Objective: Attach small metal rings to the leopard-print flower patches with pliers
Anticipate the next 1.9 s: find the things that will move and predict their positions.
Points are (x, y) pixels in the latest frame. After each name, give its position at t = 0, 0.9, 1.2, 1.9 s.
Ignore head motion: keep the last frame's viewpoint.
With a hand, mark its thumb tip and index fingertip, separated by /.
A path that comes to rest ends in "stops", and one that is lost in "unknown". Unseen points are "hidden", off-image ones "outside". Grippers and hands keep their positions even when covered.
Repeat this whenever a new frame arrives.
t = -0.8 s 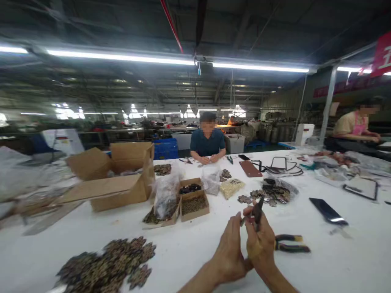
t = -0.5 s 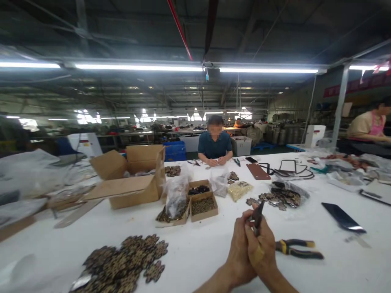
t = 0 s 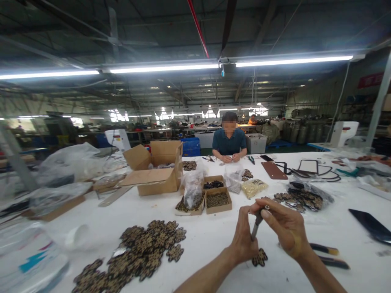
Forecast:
right hand: (266, 215)/(260, 202) (267, 212)/(262, 201) (269, 211)/(263, 200) (272, 208)/(266, 201)

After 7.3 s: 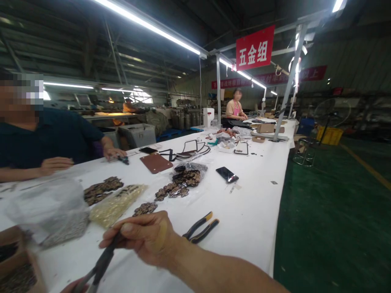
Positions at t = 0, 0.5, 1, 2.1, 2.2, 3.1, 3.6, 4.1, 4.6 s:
grey-handled pliers: (103, 262) (101, 261) (89, 286) outside outside outside outside outside outside
right hand: (126, 231)/(116, 228) (123, 232)/(116, 229) (115, 244)/(107, 243) outside outside outside/(79, 289) (100, 284)/(96, 273) outside outside

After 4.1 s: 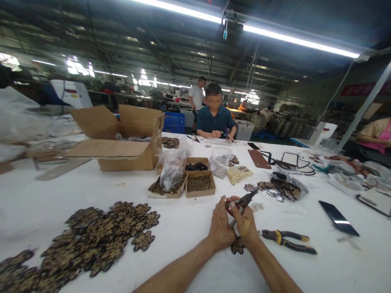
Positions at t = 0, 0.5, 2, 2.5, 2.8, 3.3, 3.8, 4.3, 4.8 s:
grey-handled pliers: (241, 203) (235, 197) (237, 196) (237, 195) (235, 196) (234, 191) (238, 195) (239, 197) (242, 205)
left hand: (232, 223)/(225, 199) (224, 212)/(220, 195) stops
right hand: (233, 205)/(232, 198) (226, 192)/(226, 196) (222, 194)/(227, 195) (223, 193)/(227, 195) (225, 192)/(226, 194) (244, 188)/(243, 181) (249, 185)/(248, 178) (252, 186)/(250, 184) (257, 187)/(254, 179)

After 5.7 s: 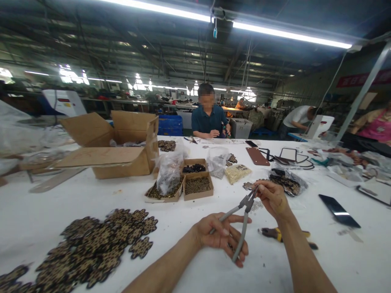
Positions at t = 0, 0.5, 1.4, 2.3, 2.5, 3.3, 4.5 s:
grey-handled pliers: (244, 209) (238, 202) (239, 198) (241, 212) (241, 211) (242, 216) (244, 221)
small metal ring: hidden hidden hidden (257, 188) (257, 188) (259, 195) (264, 202)
left hand: (227, 235)/(251, 222) (224, 224)/(244, 209) (226, 218)/(243, 205) (222, 230)/(244, 220) (223, 230)/(245, 221) (222, 232)/(247, 226) (223, 235)/(249, 232)
right hand: (261, 188)/(257, 185) (264, 195)/(265, 197) (266, 197)/(265, 197) (260, 191)/(259, 192) (260, 191)/(259, 193) (262, 195)/(262, 197) (266, 198)/(264, 199)

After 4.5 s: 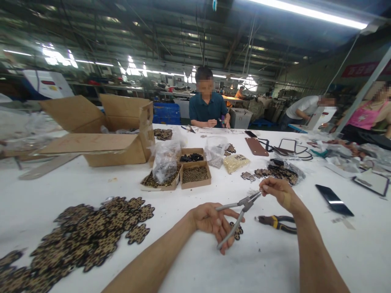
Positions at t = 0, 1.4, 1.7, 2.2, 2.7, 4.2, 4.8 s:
grey-handled pliers: (241, 210) (238, 198) (229, 191) (229, 183) (230, 182) (230, 183) (227, 187)
leopard-print flower patch: (236, 231) (236, 231) (236, 231) (232, 216) (233, 214) (235, 212) (246, 203)
left hand: (219, 224)/(245, 220) (218, 217)/(242, 211) (215, 209)/(236, 201) (214, 200)/(234, 189) (215, 199)/(234, 190) (216, 200)/(235, 190) (215, 203)/(234, 194)
right hand: (264, 187)/(261, 189) (263, 190)/(261, 188) (246, 235)/(244, 220) (234, 227)/(236, 216) (235, 220)/(234, 209) (241, 214)/(234, 209) (245, 211)/(243, 206)

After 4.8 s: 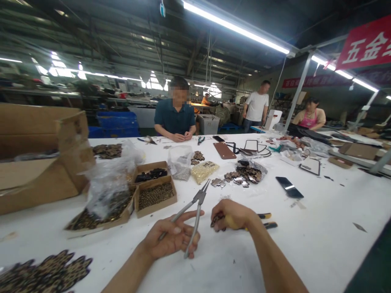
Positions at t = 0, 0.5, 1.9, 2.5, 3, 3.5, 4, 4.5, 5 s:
grey-handled pliers: (195, 207) (209, 218) (209, 227) (210, 230) (210, 228) (209, 232) (207, 234) (207, 235) (204, 232)
leopard-print flower patch: (218, 220) (236, 190) (230, 193) (233, 198) (232, 194) (232, 196) (231, 198) (230, 201) (233, 194)
left hand: (181, 233)/(205, 213) (187, 248)/(214, 229) (187, 252)/(216, 237) (186, 251)/(216, 242) (187, 252)/(217, 240) (184, 258)/(208, 248) (183, 257)/(200, 251) (183, 257)/(199, 252) (181, 255)/(196, 249)
right hand: (218, 229)/(216, 225) (238, 188)/(239, 186) (233, 194)/(232, 188) (234, 200)/(233, 194) (232, 199)/(232, 192) (231, 202)/(233, 195) (231, 203)/(231, 198) (231, 206)/(230, 201) (232, 198)/(232, 193)

